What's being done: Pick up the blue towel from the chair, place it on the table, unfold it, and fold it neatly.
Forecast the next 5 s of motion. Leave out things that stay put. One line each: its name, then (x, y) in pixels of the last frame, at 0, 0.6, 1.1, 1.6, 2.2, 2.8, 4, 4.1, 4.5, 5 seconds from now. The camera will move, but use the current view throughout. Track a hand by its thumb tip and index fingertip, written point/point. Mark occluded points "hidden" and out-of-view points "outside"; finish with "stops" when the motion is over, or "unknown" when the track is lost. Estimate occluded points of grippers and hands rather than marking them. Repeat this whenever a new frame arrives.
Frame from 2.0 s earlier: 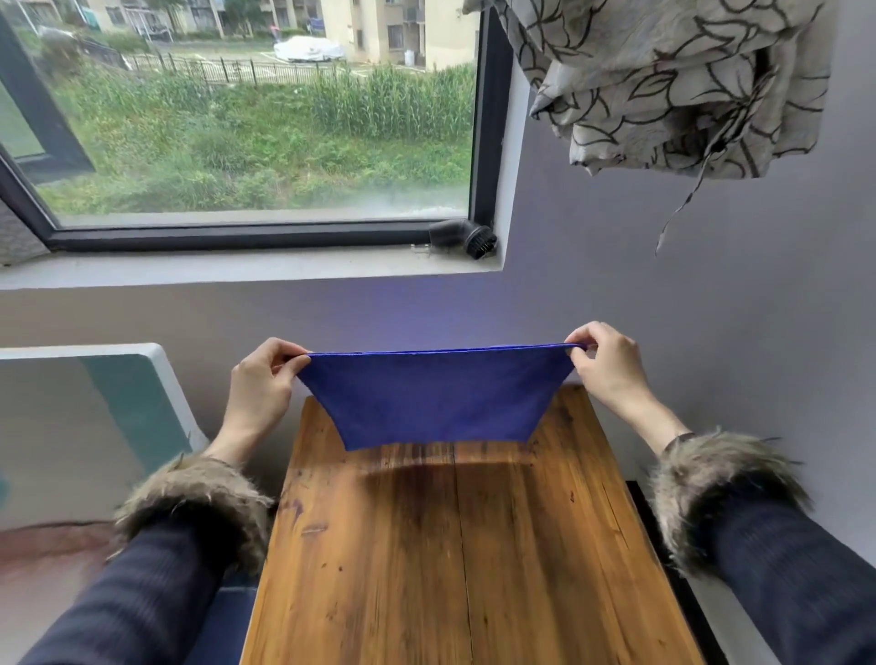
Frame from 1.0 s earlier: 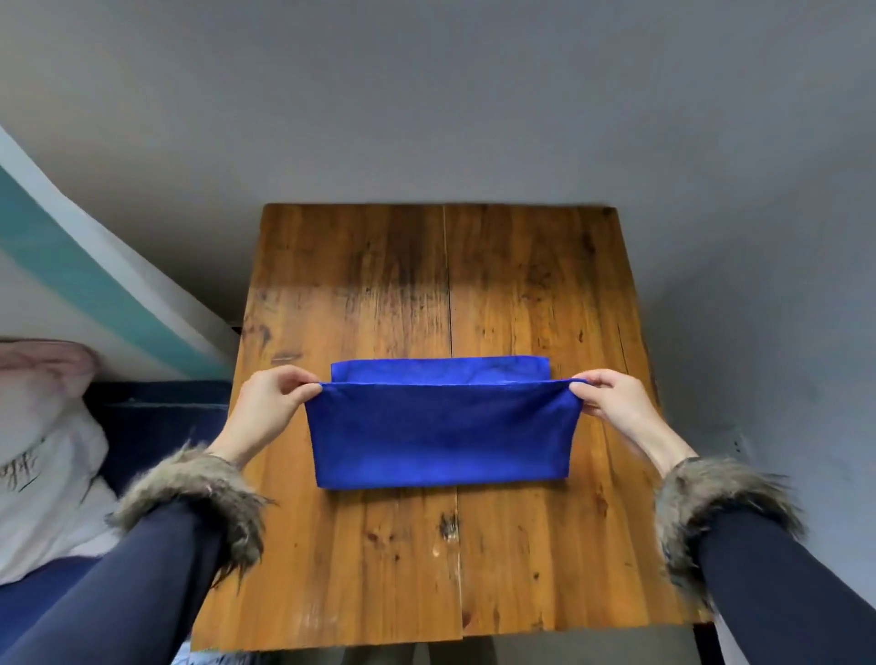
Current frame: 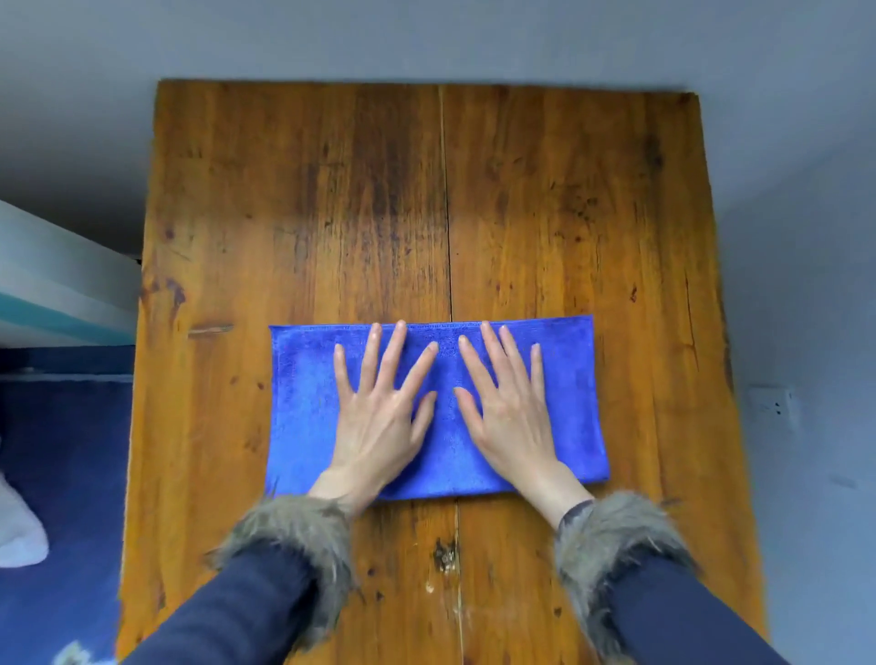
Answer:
blue towel: (438, 407) (438, 410) (440, 410) (446, 407) (424, 419) (498, 415) stops
left hand: (426, 396)/(425, 351) (353, 444)/(346, 392) (281, 443)/(252, 419) (295, 434)/(279, 429) (289, 434)/(281, 395) (549, 426)/(539, 374) (521, 466)/(510, 410) (526, 467)/(512, 406) (554, 475)/(533, 407) (494, 454)/(483, 401)
right hand: (460, 389)/(465, 341) (479, 437)/(488, 381) (469, 444)/(481, 388) (412, 446)/(423, 393) (431, 466)/(443, 407) (586, 451)/(572, 436) (580, 364)/(576, 361) (581, 367)/(582, 357) (569, 445)/(579, 422) (547, 450)/(546, 401)

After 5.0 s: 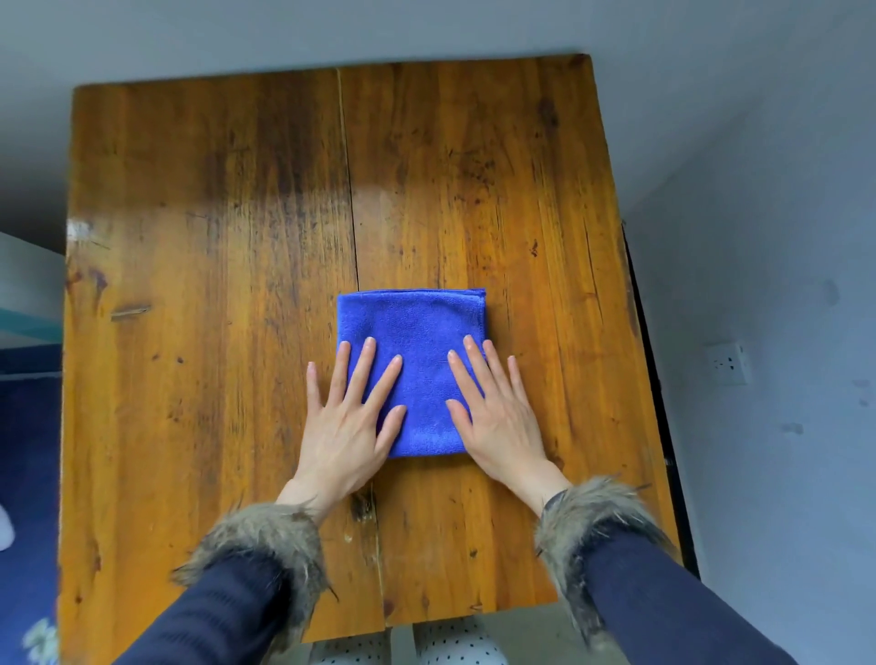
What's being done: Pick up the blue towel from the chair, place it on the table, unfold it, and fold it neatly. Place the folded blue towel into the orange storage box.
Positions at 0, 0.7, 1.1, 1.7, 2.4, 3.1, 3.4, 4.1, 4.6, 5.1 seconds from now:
blue towel: (413, 370) (415, 374) (405, 388) outside hidden outside outside outside outside outside
left hand: (400, 406)/(392, 359) (357, 375)/(348, 374) (349, 399)/(348, 404) outside unknown
right hand: (453, 400)/(454, 355) (471, 357)/(482, 377) (456, 364)/(461, 369) (47, 663)/(46, 653) unknown

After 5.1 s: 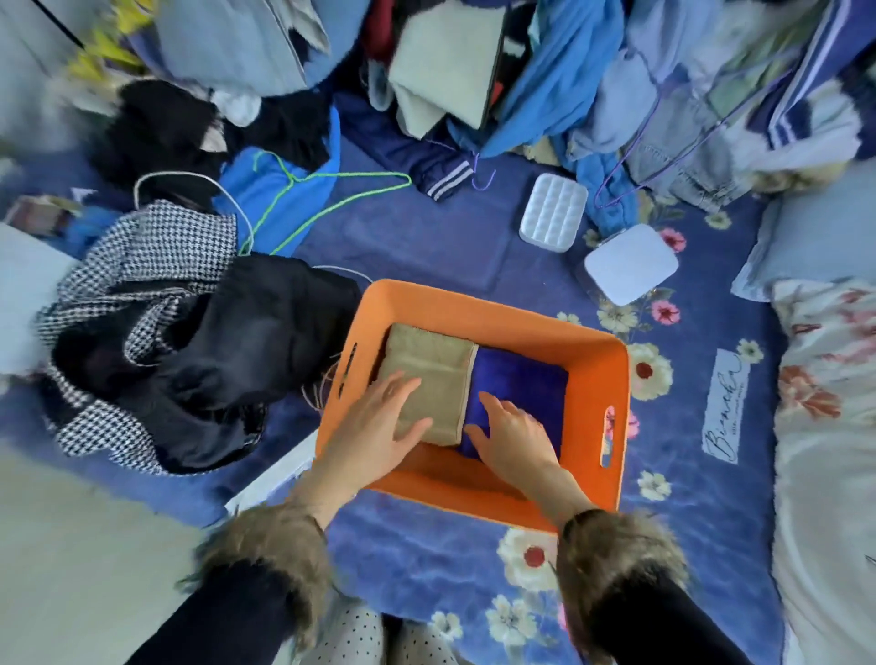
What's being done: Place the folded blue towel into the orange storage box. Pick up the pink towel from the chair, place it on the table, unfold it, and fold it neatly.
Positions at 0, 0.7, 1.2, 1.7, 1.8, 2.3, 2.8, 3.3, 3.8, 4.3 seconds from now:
left hand: (428, 420)/(417, 379) outside unknown
right hand: (469, 422)/(482, 389) outside unknown

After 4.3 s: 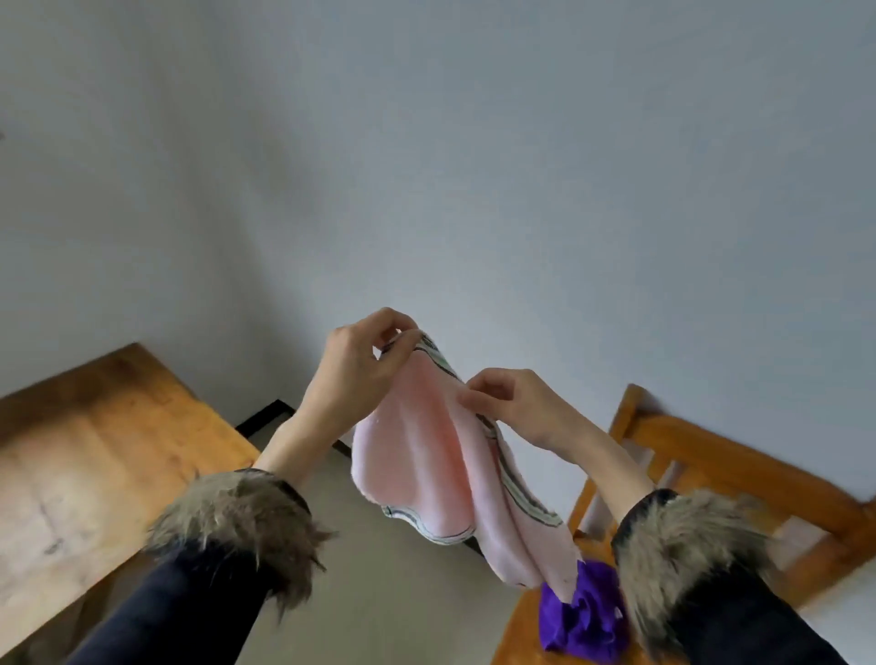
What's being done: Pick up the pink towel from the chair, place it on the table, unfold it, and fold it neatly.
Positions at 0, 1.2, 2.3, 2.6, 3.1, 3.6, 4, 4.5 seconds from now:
pink towel with striped border: (445, 466) outside (37, 499) (53, 504) (46, 508) (41, 512) (24, 523) outside
left hand: (417, 333)/(422, 340) outside outside outside outside outside (94, 489)/(87, 464) (102, 441)/(109, 441)
right hand: (454, 392)/(457, 408) (47, 395)/(55, 394) outside/(13, 439) (20, 505)/(19, 464) outside (15, 499)/(19, 477) (169, 415)/(177, 399) (131, 442)/(121, 452)

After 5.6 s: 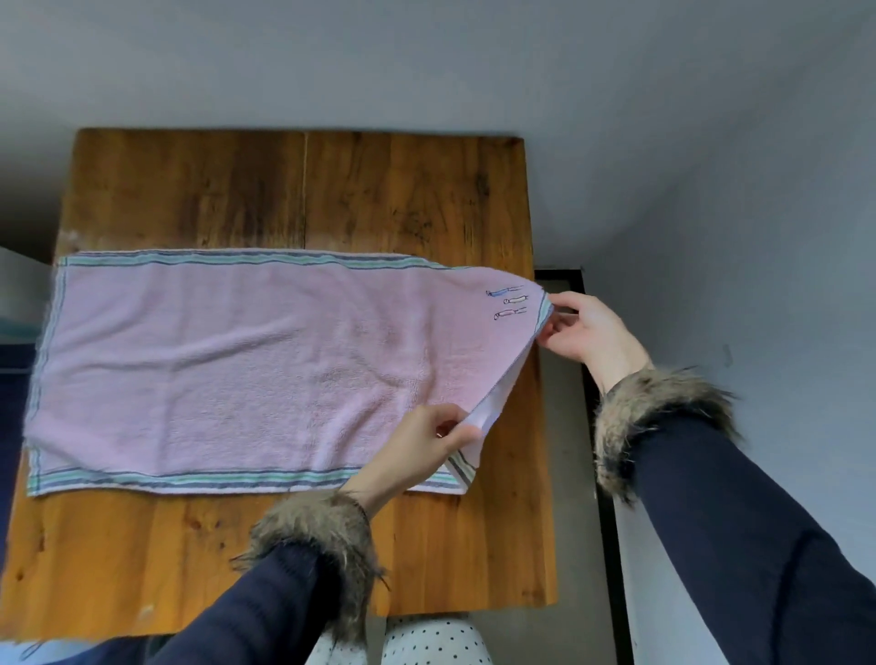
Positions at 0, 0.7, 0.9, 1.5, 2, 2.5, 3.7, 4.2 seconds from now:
pink towel with striped border: (281, 370) (152, 391) (83, 400) (127, 393) (129, 383) (129, 376) outside outside
left hand: (478, 425)/(468, 447) (124, 441)/(110, 460) outside/(6, 472) (47, 465)/(46, 474) (48, 462)/(49, 469) (54, 462)/(51, 466) outside outside
right hand: (540, 302)/(541, 303) (199, 240)/(197, 226) (55, 242)/(57, 228) (86, 276)/(84, 252) (73, 249)/(85, 241) (58, 265)/(68, 268) (151, 147)/(141, 142) (293, 137)/(276, 128)

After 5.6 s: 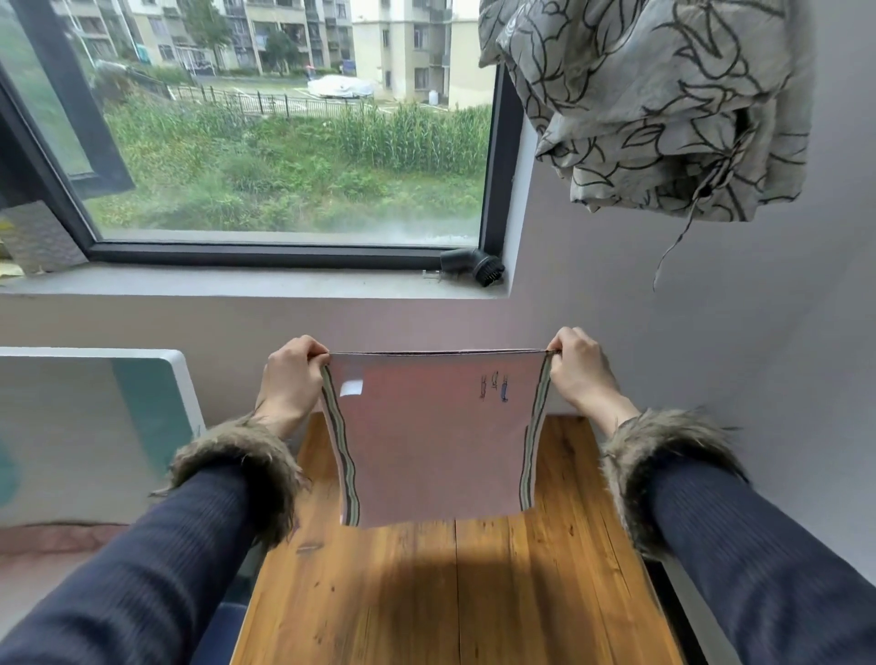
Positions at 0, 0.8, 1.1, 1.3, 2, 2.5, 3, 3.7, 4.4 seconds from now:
pink towel with striped border: (438, 435) (453, 622) (451, 603) (450, 590) (450, 594) (449, 594) (447, 595) (450, 594) (451, 586)
left hand: (320, 354)/(324, 357) outside (347, 589)/(355, 591) (353, 545)/(358, 545) (364, 529)/(364, 532) (431, 599)/(430, 566) (400, 600)/(399, 565) (358, 606)/(347, 603) (388, 574)/(389, 562)
right hand: (564, 353)/(553, 353) (576, 663)/outside (556, 587)/(556, 592) (541, 539)/(542, 542) (530, 532)/(531, 532) (486, 573)/(491, 544) (499, 586)/(506, 551) (432, 609)/(440, 567) (450, 600)/(451, 564)

